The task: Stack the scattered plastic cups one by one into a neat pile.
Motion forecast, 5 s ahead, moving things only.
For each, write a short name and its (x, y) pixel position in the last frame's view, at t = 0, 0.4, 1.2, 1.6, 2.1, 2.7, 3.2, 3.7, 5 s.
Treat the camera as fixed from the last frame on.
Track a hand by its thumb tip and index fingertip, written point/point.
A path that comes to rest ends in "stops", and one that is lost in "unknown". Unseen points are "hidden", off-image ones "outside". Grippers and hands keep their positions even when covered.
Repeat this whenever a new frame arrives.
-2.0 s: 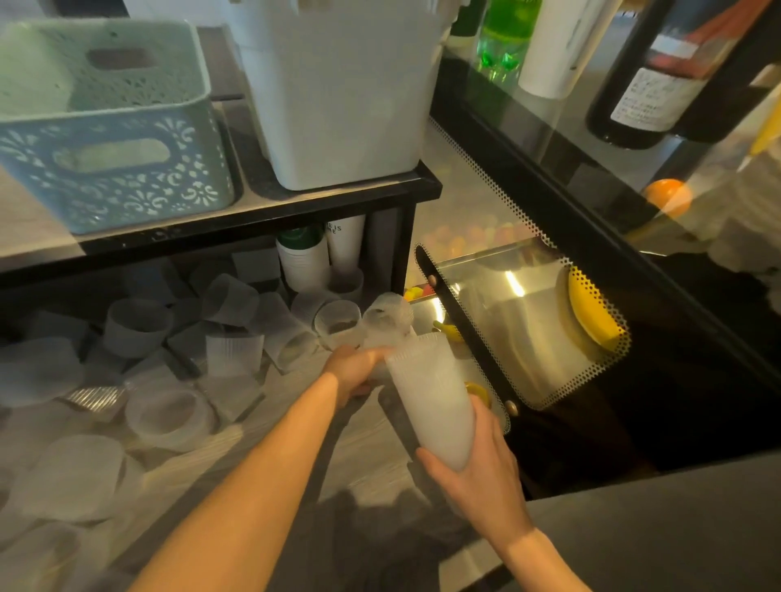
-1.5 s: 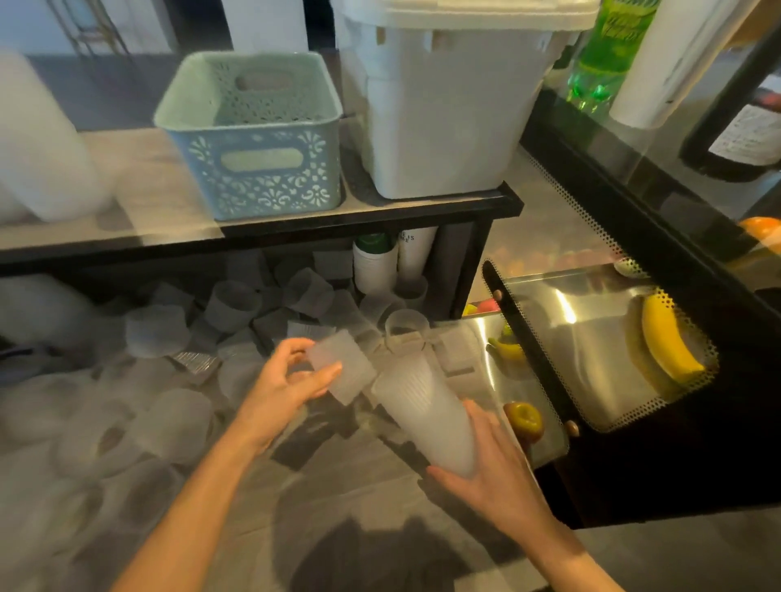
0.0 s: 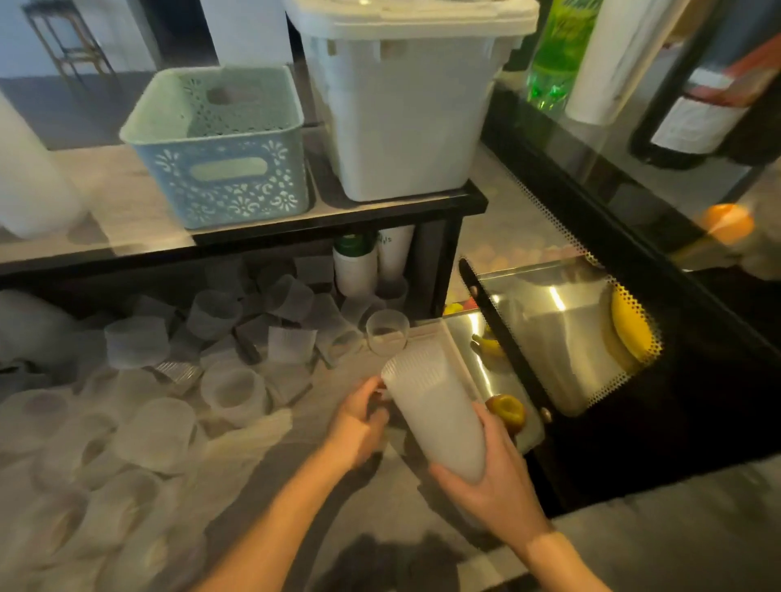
tall stack of ribbed plastic cups: (437, 413) (475, 419) (413, 413) (322, 415) (270, 447) (266, 443) (268, 431) (257, 455) (295, 449)
clear ribbed plastic cup: hidden hidden (309, 395) (235, 364) (170, 408) (192, 405) hidden hidden hidden
clear ribbed plastic cup: hidden hidden hidden hidden (142, 575) (142, 575) (142, 575) (142, 575) (211, 436)
left hand: (388, 415)/(399, 385) (474, 464)/(471, 434) (319, 413)/(305, 381) (246, 387)/(217, 343) (189, 431)/(163, 377) (217, 426)/(190, 371) (154, 452)/(141, 429) (214, 558)/(156, 519) (244, 428)/(217, 373)
right hand: (423, 471)/(462, 402) (461, 474)/(509, 409) (398, 471)/(439, 397) (319, 476)/(347, 395) (274, 514)/(293, 429) (268, 510)/(286, 429) (275, 494)/(296, 407) (265, 521)/(287, 435) (303, 523)/(322, 427)

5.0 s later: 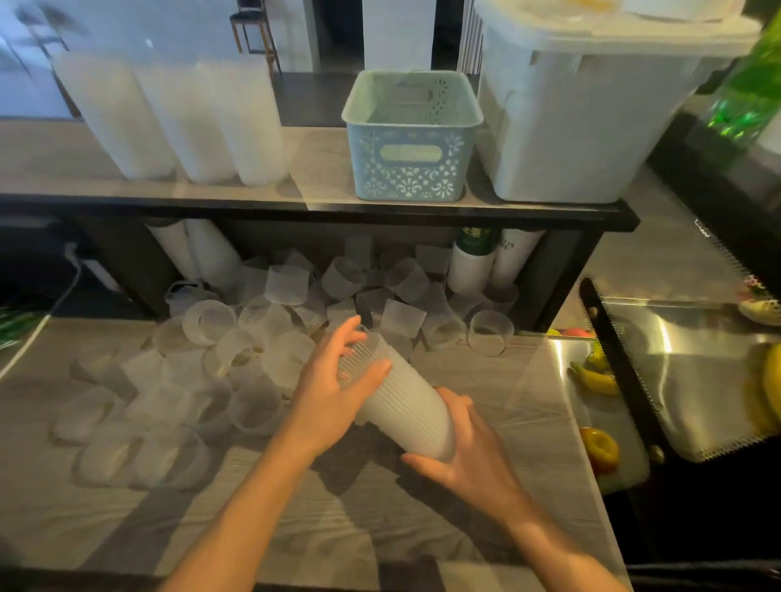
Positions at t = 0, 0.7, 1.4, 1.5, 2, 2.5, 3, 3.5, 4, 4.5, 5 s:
tall stack of ribbed plastic cups: (405, 400) (443, 394) (434, 383) (434, 384) (428, 383) (424, 375) (425, 376) (449, 376) (466, 367) (472, 366) (448, 367)
clear ribbed plastic cup: (342, 312) (342, 312) (342, 312) (343, 313) (349, 314) (377, 314) (394, 324) hidden hidden hidden hidden
clear ribbed plastic cup: (402, 320) (402, 320) (402, 320) (402, 320) (402, 320) (402, 320) (402, 320) (402, 320) (402, 320) (400, 312) (400, 289)
left hand: (385, 361)/(364, 316) (362, 382)/(329, 357) (367, 320)/(347, 343) (370, 324)/(340, 337) (363, 329)/(344, 307) (393, 342)/(371, 299) (398, 344)/(388, 314) (385, 325)/(382, 318) (416, 321)/(381, 296) (412, 315)/(379, 289) (399, 299)/(384, 280)
right hand: (402, 462)/(429, 391) (440, 448)/(471, 390) (431, 436)/(461, 382) (432, 436)/(462, 382) (427, 435)/(458, 377) (416, 428)/(449, 368) (419, 433)/(453, 376) (441, 430)/(478, 376) (457, 417)/(497, 369) (463, 415)/(502, 369) (442, 421)/(480, 370)

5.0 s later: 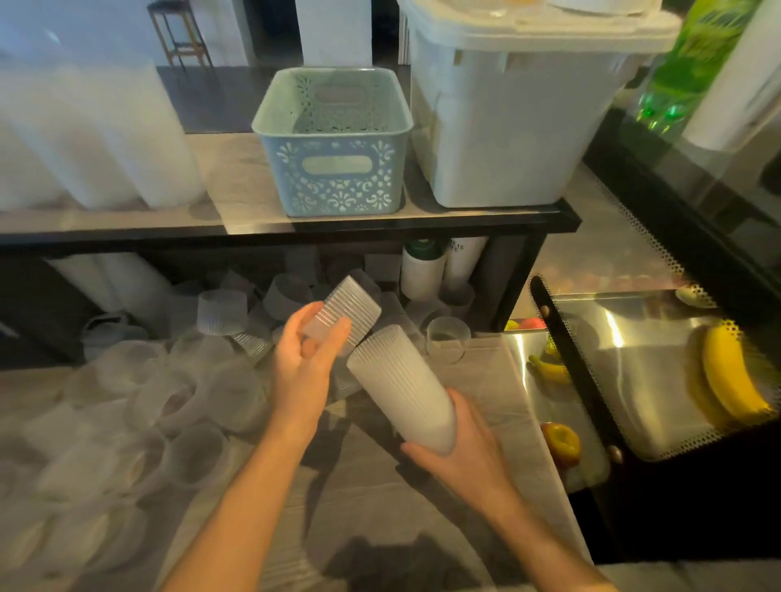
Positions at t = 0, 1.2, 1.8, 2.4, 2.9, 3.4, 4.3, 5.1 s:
tall stack of ribbed plastic cups: (404, 389) (397, 387) (431, 379) (427, 377) (409, 383) (402, 386) (403, 375) (296, 158)
clear ribbed plastic cup: (343, 314) (374, 342) hidden hidden hidden hidden hidden hidden
clear ribbed plastic cup: hidden hidden (350, 371) (351, 372) (321, 326) (349, 337) (376, 326) hidden
left hand: (342, 326)/(326, 304) (366, 351)/(359, 308) (338, 366)/(312, 355) (364, 387)/(340, 347) (327, 314)/(309, 310) (356, 327)/(349, 294) (359, 290)/(357, 274) (256, 161)/(279, 125)
right hand: (401, 450)/(437, 388) (391, 448)/(428, 386) (418, 423)/(452, 365) (418, 421)/(449, 363) (406, 433)/(434, 365) (403, 447)/(432, 368) (397, 436)/(429, 361) (264, 211)/(332, 136)

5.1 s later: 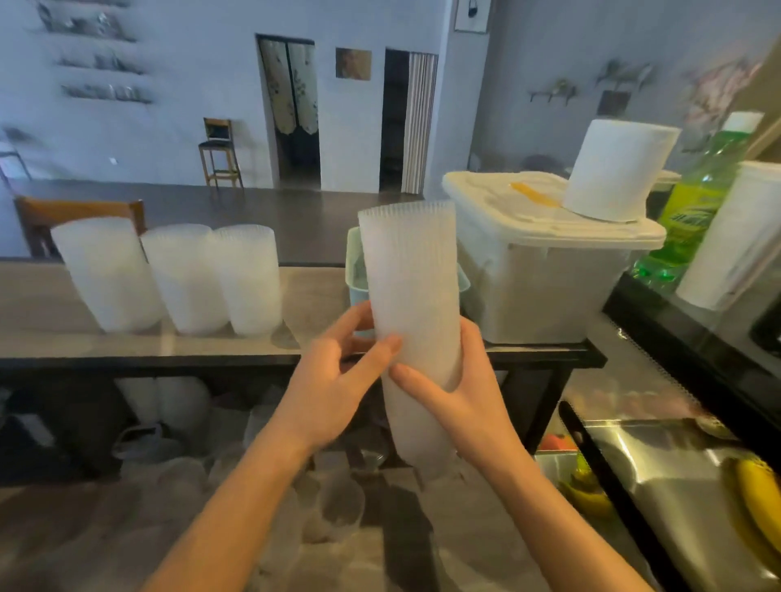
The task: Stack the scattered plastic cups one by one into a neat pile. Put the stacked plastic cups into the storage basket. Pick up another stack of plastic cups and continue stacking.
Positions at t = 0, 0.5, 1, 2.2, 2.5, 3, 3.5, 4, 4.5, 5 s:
tall stack of ribbed plastic cups: (415, 330) (394, 142) (380, 202) (372, 215) stops
short stack of ribbed plastic cups: (249, 280) (249, 280) (249, 280) (249, 280) (249, 280) (249, 280) (253, 276) (315, 383) (381, 493) (397, 507)
clear ribbed plastic cup: (273, 521) (273, 521) (273, 521) (273, 521) (273, 521) (273, 521) (273, 521) (273, 521) (273, 521) (282, 506)
left hand: (398, 339)/(396, 301) (377, 139)/(376, 111) (372, 190)/(360, 170) (363, 217)/(336, 193) (325, 210)/(313, 192) (215, 252)/(226, 245) (194, 309)/(193, 296) (235, 417)/(241, 405) (297, 534)/(255, 506) (297, 534)/(259, 509)
right hand: (392, 371)/(434, 310) (370, 168)/(405, 140) (363, 212)/(391, 197) (359, 222)/(398, 211) (355, 177)/(380, 160) (237, 296)/(264, 256) (217, 307)/(267, 270) (277, 431)/(325, 367) (356, 547)/(397, 487) (374, 555)/(416, 500)

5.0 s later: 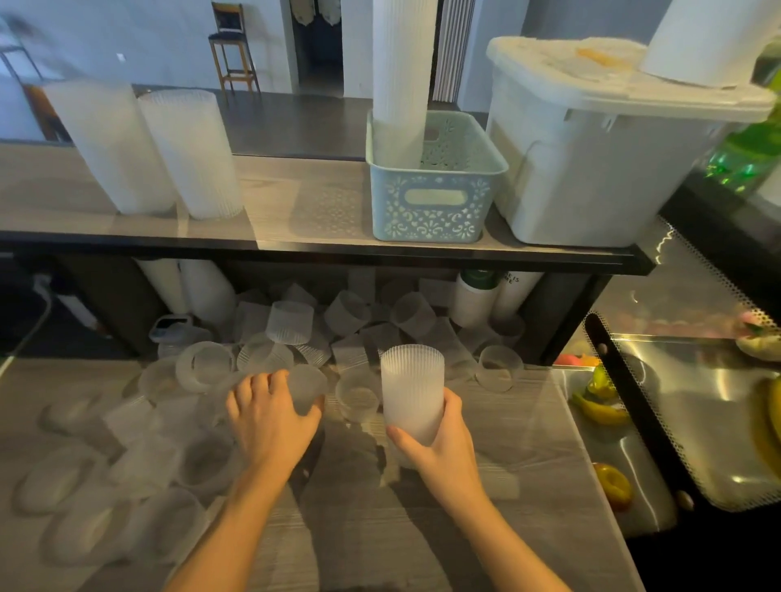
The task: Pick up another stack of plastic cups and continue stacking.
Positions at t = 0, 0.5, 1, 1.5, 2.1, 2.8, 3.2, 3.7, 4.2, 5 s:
short stack of ribbed plastic cups: (412, 393) (411, 402) (425, 416) (443, 422) (448, 417) (444, 421) (451, 429) (494, 419) (521, 415) (489, 420)
clear ribbed plastic cup: (304, 387) (321, 356) (392, 380) (429, 395) hidden hidden hidden hidden hidden hidden
clear ribbed plastic cup: (359, 394) (359, 394) (359, 394) (359, 394) (359, 394) (392, 367) (426, 396) hidden hidden hidden
clear ribbed plastic cup: (456, 364) (456, 364) (456, 364) (456, 364) (456, 364) (456, 364) (456, 364) (456, 364) (462, 366) (433, 378)
left hand: (319, 410)/(283, 387) (326, 364)/(296, 345) (396, 367)/(401, 334) (450, 392)/(443, 364) (383, 406)/(332, 379) (404, 373)/(378, 347) (442, 411)/(423, 376) (454, 380)/(434, 373) (473, 349)/(437, 369) (439, 373)/(422, 359)
right hand: (388, 429)/(431, 387) (393, 443)/(429, 391) (413, 456)/(437, 392) (419, 464)/(456, 389) (435, 457)/(469, 398) (431, 466)/(463, 402) (432, 472)/(465, 405) (473, 459)/(512, 402) (499, 451)/(540, 406) (471, 461)/(507, 404)

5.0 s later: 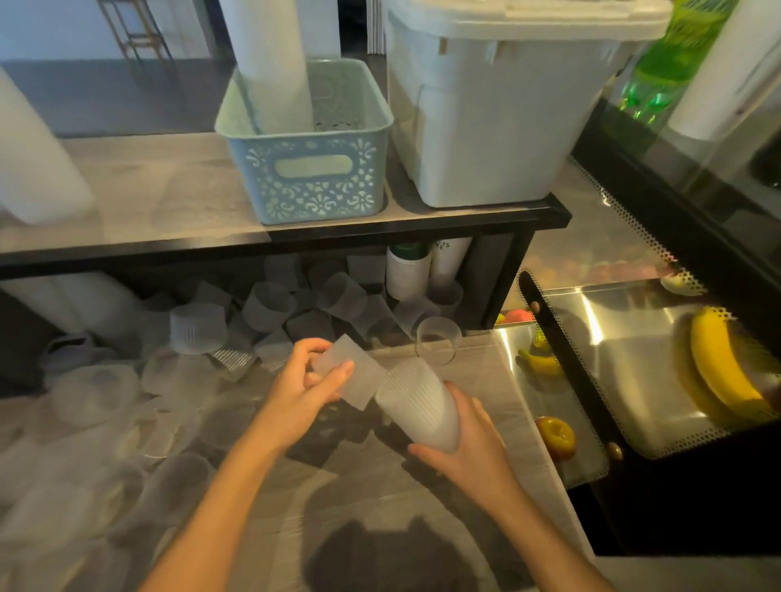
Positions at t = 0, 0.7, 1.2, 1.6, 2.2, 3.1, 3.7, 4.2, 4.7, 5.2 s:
short stack of ribbed plastic cups: (419, 404) (409, 423) (415, 412) (482, 403) (498, 404) (421, 429) (441, 411) (473, 403) (477, 393) (453, 406)
clear ribbed plastic cup: (350, 371) (363, 393) (392, 381) hidden hidden hidden hidden hidden hidden hidden
clear ribbed plastic cup: (438, 339) (438, 339) (438, 339) (438, 339) (431, 334) (388, 386) hidden hidden hidden hidden
clear ribbed plastic cup: (415, 315) (415, 315) (415, 315) (415, 315) (415, 315) (415, 315) (415, 315) (415, 315) (420, 316) (375, 371)
left hand: (355, 365)/(340, 351) (383, 394)/(377, 351) (408, 363)/(399, 329) (446, 362)/(423, 352) (451, 338)/(418, 340) (397, 398)/(394, 385) (396, 349)/(393, 361) (421, 295)/(399, 329) (437, 313)/(417, 337) (382, 395)/(369, 356)
right hand: (404, 449)/(439, 383) (396, 467)/(429, 389) (402, 461)/(436, 388) (460, 442)/(507, 391) (481, 436)/(521, 394) (402, 474)/(442, 401) (425, 460)/(469, 397) (455, 440)/(501, 393) (462, 430)/(508, 383) (444, 453)/(481, 393)

